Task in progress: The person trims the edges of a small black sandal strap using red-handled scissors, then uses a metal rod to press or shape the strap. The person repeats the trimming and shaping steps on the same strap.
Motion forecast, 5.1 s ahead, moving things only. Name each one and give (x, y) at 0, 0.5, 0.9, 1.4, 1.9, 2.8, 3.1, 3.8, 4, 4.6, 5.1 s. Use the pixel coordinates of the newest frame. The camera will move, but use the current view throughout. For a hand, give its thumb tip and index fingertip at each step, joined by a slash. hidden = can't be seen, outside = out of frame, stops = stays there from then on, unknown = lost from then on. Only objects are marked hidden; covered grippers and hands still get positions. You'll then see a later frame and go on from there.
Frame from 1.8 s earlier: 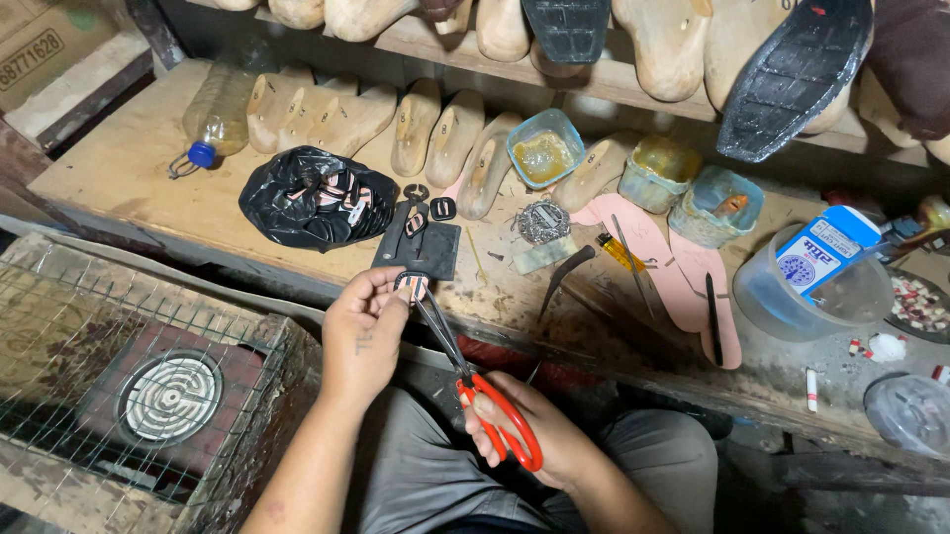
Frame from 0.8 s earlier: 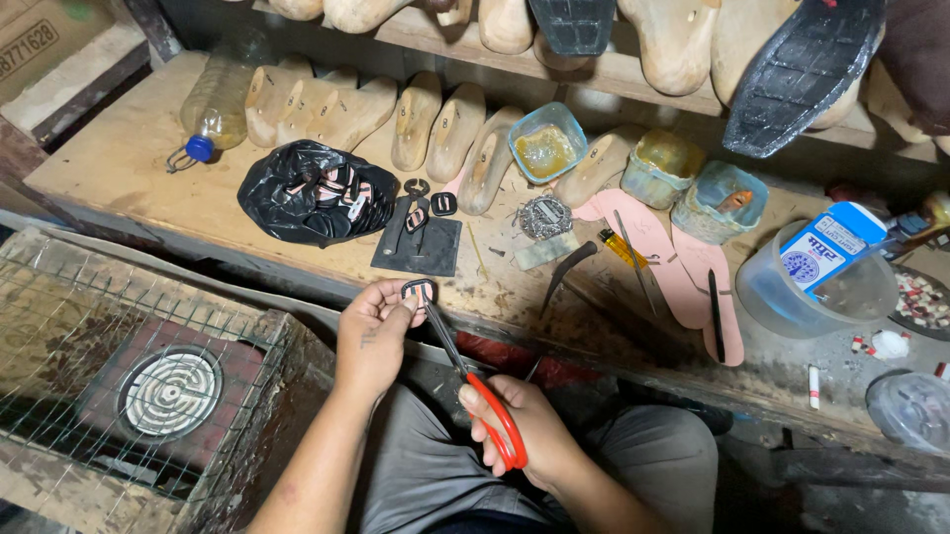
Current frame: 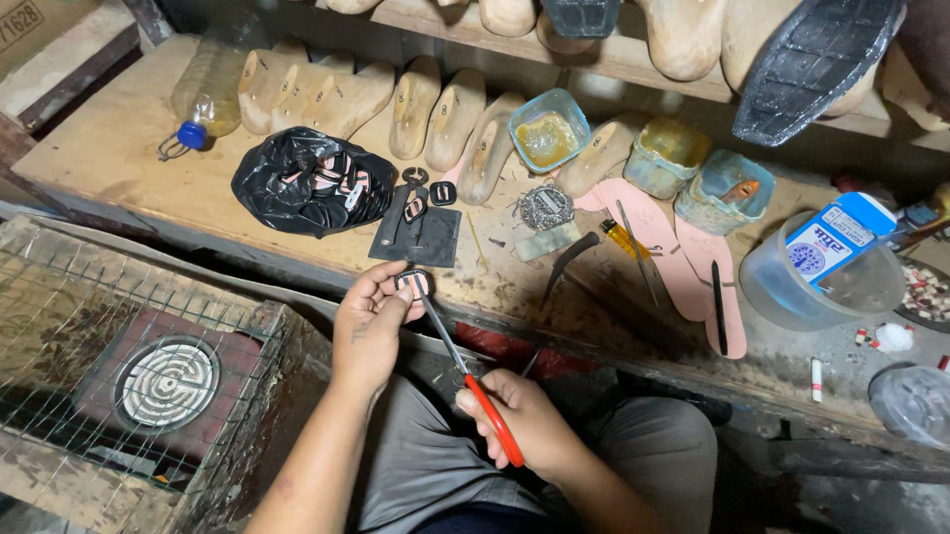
red-handled scissors: (468, 377) (468, 376) (473, 365) (471, 365) (477, 364) (467, 348) (470, 354) (465, 353) (463, 353) (468, 357) (475, 360)
small black sandal strap with pink stripes: (414, 283) (425, 292) (434, 289) (433, 289) (439, 285) (437, 280) stops
left hand: (405, 290)/(406, 267) (418, 294)/(423, 277) (429, 293)/(434, 275) (430, 295)/(434, 280) (434, 287)/(437, 269) (434, 283)/(433, 268) (429, 283)/(431, 267) (432, 280)/(432, 266) (432, 280)/(432, 266) (431, 282)/(431, 269) (430, 280)/(422, 264)
right hand: (462, 395)/(475, 408) (463, 390)/(475, 408) (471, 376)/(478, 400) (462, 377)/(476, 401) (475, 377)/(478, 394) (462, 363)/(463, 375) (465, 367)/(467, 383) (454, 367)/(462, 384) (451, 365)/(458, 380) (458, 373)/(472, 382) (483, 374)/(466, 385)

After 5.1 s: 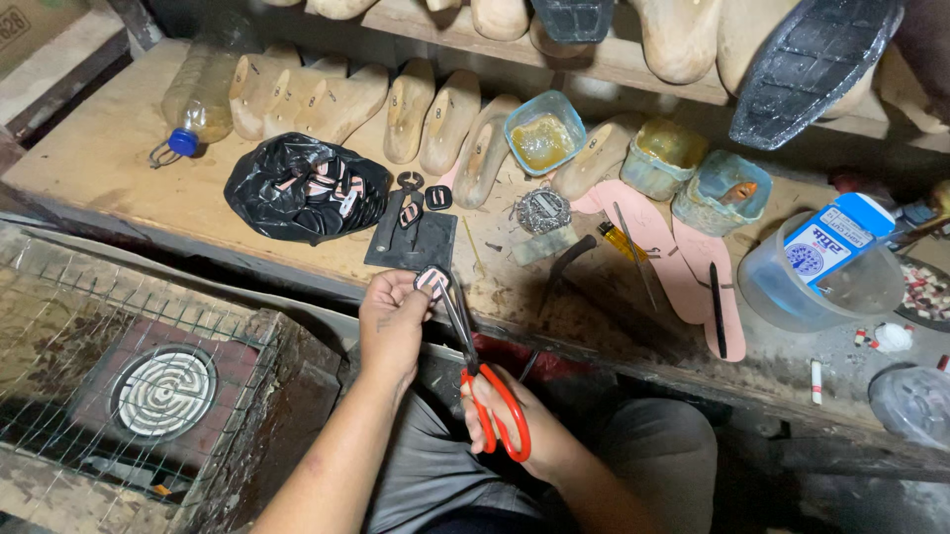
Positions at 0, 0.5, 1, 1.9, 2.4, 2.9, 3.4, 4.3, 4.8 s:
small black sandal strap with pink stripes: (432, 282) (445, 280) (447, 280) (447, 279) (448, 281) (453, 285) (452, 285) (448, 277) (446, 277)
left hand: (426, 285)/(418, 270) (428, 279)/(430, 272) (433, 281)/(434, 275) (432, 278)/(432, 274) (434, 278)/(435, 275) (436, 283)/(439, 275) stops
right hand: (482, 381)/(465, 391) (475, 375)/(474, 388) (472, 369)/(477, 389) (464, 368)/(472, 384) (461, 372)/(473, 389) (484, 373)/(472, 389) (493, 377)/(490, 395) (471, 367)/(476, 383) (475, 367)/(480, 388)

